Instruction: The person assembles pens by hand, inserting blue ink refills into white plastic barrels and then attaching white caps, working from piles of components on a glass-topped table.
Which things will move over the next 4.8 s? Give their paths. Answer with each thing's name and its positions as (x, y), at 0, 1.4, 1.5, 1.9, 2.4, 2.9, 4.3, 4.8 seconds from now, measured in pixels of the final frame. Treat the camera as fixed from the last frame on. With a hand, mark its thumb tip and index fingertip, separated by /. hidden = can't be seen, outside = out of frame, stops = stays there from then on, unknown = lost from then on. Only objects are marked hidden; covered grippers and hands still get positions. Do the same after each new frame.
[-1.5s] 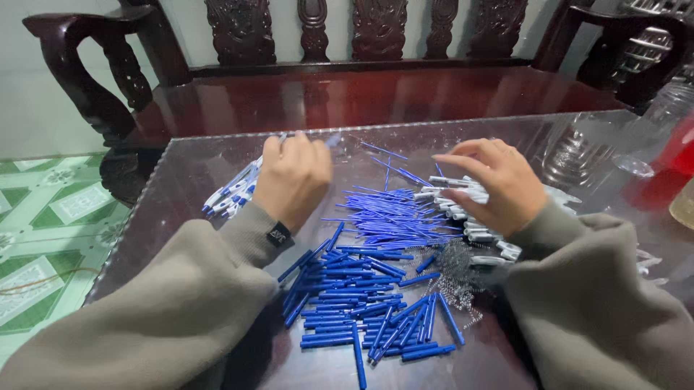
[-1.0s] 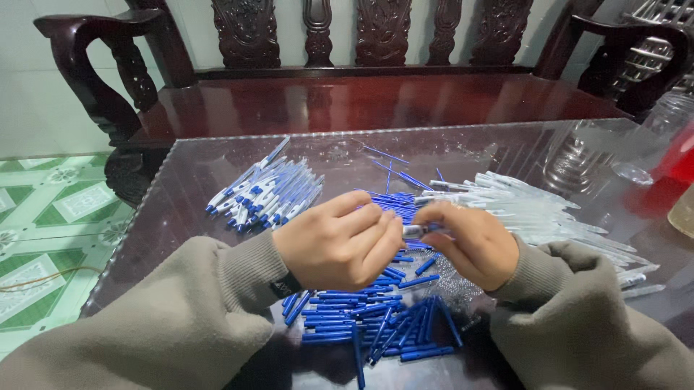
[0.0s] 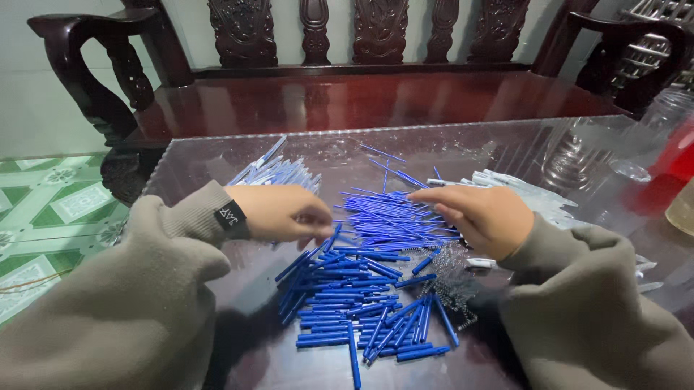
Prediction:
white and blue pen: hidden (477, 226) (469, 241) (487, 219) (492, 193) hidden hidden hidden
white and blue pen: hidden hidden hidden hidden hidden (354, 184) (366, 278) (411, 257)
left hand: (332, 233)/(316, 249) (365, 200)/(357, 212) (363, 188)/(351, 199) (323, 206)/(309, 191) (308, 190)/(303, 194) (334, 188)/(335, 192) (355, 271)/(340, 310) (332, 256)/(312, 279)
right hand: (440, 202)/(412, 190) (471, 233)/(449, 234) (470, 252)/(450, 242) (479, 233)/(470, 224) (474, 204)/(469, 182) (466, 176)/(464, 146) (385, 287)/(374, 268) (432, 239)/(394, 232)

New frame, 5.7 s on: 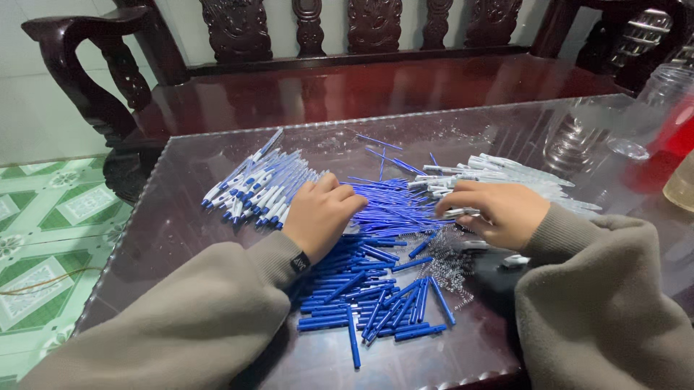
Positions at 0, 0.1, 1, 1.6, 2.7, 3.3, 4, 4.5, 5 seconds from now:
white and blue pen: (464, 212) (466, 214) (488, 178) (488, 175) hidden hidden hidden hidden hidden
white and blue pen: hidden hidden hidden hidden (392, 226) (425, 218) (457, 210) (467, 219) (481, 183)
left hand: (362, 203)/(357, 205) (355, 197)/(351, 202) (313, 209)/(300, 194) (318, 217)/(302, 210) (366, 218)/(361, 220) (338, 236)/(319, 247) (356, 208)/(350, 212) (310, 201)/(303, 194) (313, 213)/(303, 205)
right hand: (457, 217)/(437, 208) (462, 218)/(444, 214) (476, 189)/(471, 171) (468, 180)/(462, 170) (402, 233)/(390, 219) (431, 206)/(401, 197) (454, 213)/(434, 207) (466, 224)/(458, 225) (473, 189)/(464, 181)

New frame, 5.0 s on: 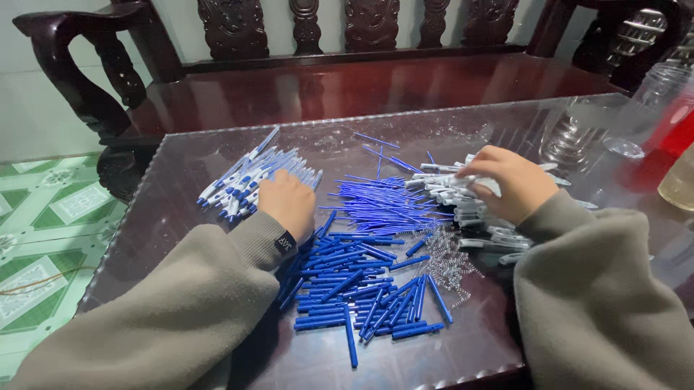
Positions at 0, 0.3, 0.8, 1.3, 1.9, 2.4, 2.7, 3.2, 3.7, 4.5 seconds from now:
white and blue pen: hidden hidden hidden (402, 225) (433, 222) (454, 219) (466, 218) (471, 175) (491, 180) hidden
left hand: (310, 212)/(300, 204) (312, 210)/(297, 199) (380, 204)/(380, 204) (368, 225)/(364, 225) (341, 221)/(319, 237) (376, 222)/(368, 225) (357, 205)/(345, 203) (305, 213)/(291, 204) (300, 203)/(292, 203) (377, 262)/(362, 269)
right hand: (471, 188)/(462, 180) (470, 186)/(467, 178) (407, 237)/(404, 183) (412, 233)/(404, 220) (439, 205)/(406, 195) (427, 222)/(394, 212) (462, 222)/(445, 218) (483, 184)/(460, 173) (483, 189)/(474, 174) (395, 270)/(360, 235)

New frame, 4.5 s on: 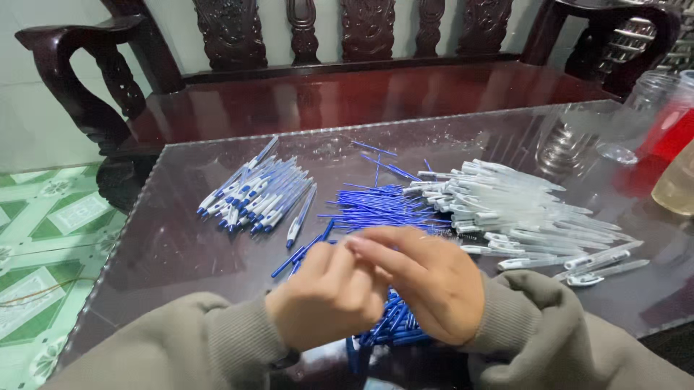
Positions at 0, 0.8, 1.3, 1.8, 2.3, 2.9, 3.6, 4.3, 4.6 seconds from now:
white and blue pen: hidden (349, 278) (397, 254) (436, 236) (467, 220) (474, 204) hidden hidden hidden
white and blue pen: (301, 214) (301, 214) (301, 214) (301, 214) (301, 214) (301, 214) (338, 193) (342, 264) (346, 265)
left hand: (374, 268)/(359, 275) (329, 278)/(315, 293) (322, 240)/(306, 265) (363, 236)/(355, 238) (359, 214)/(347, 203) (305, 214)/(297, 207) (321, 191)/(326, 185) (350, 256)/(321, 262) (333, 262)/(339, 244)
right hand: (391, 275)/(356, 242) (358, 279)/(350, 265) (407, 231)/(378, 221) (402, 239)/(370, 233) (458, 226)/(454, 222) (487, 212)/(465, 203) (495, 189)/(491, 167) (379, 257)/(364, 243) (378, 255)/(364, 244)

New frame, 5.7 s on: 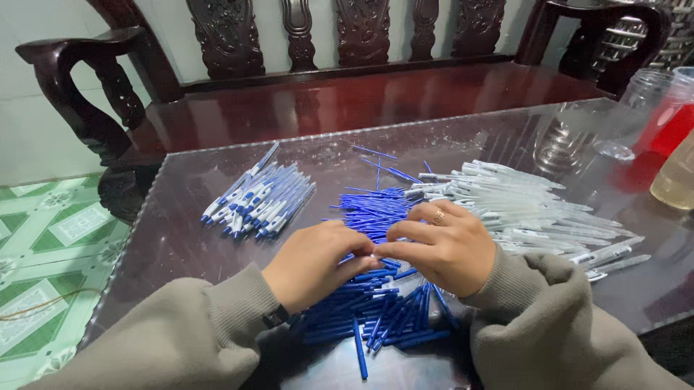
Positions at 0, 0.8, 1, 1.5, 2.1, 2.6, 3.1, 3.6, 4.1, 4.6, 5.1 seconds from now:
white and blue pen: hidden (459, 231) (471, 224) (493, 198) hidden hidden hidden hidden hidden hidden hidden
white and blue pen: hidden hidden hidden hidden hidden (380, 254) (410, 245) (436, 237) (458, 230) (469, 220) (487, 200)
left hand: (374, 263)/(368, 257) (339, 215)/(325, 212) (295, 224)/(281, 209) (279, 220)/(278, 214) (377, 270)/(375, 244) (364, 257)/(349, 255) (334, 261)/(314, 256) (390, 244)/(373, 232) (345, 209)/(340, 213) (312, 207)/(302, 200) (293, 211)/(290, 214)
right hand: (395, 248)/(383, 251) (463, 238)/(451, 223) (469, 231)/(459, 228) (481, 208)/(474, 197) (389, 258)/(360, 222) (388, 253)/(376, 247) (428, 222)/(400, 213) (416, 233)/(388, 225) (456, 238)/(438, 229) (482, 216)/(465, 221) (483, 206)/(473, 196)

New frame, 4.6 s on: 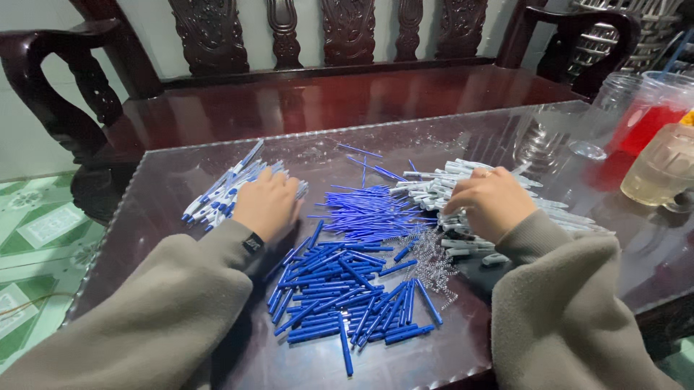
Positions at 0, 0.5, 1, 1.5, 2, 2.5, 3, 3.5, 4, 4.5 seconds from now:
white and blue pen: (455, 214) (472, 195) hidden hidden hidden hidden hidden hidden hidden hidden
white and blue pen: hidden hidden (294, 188) (305, 209) (326, 248) (340, 248) (381, 235) (417, 225) (448, 215) (469, 192)
left hand: (299, 203)/(289, 196) (280, 207)/(277, 210) (278, 202)/(278, 202) (305, 201)/(316, 191) (313, 255)/(318, 228) (332, 260)/(299, 272) (310, 250)/(301, 261) (344, 243)/(343, 219) (338, 200)/(332, 199) (273, 206)/(264, 197)
right hand: (467, 211)/(452, 216) (469, 201)/(458, 191) (477, 214)/(456, 180) (486, 216)/(464, 173) (339, 246)/(318, 205) (349, 252)/(343, 244) (387, 227)/(365, 226) (396, 220)/(369, 223) (436, 223)/(423, 219) (466, 199)/(457, 195)

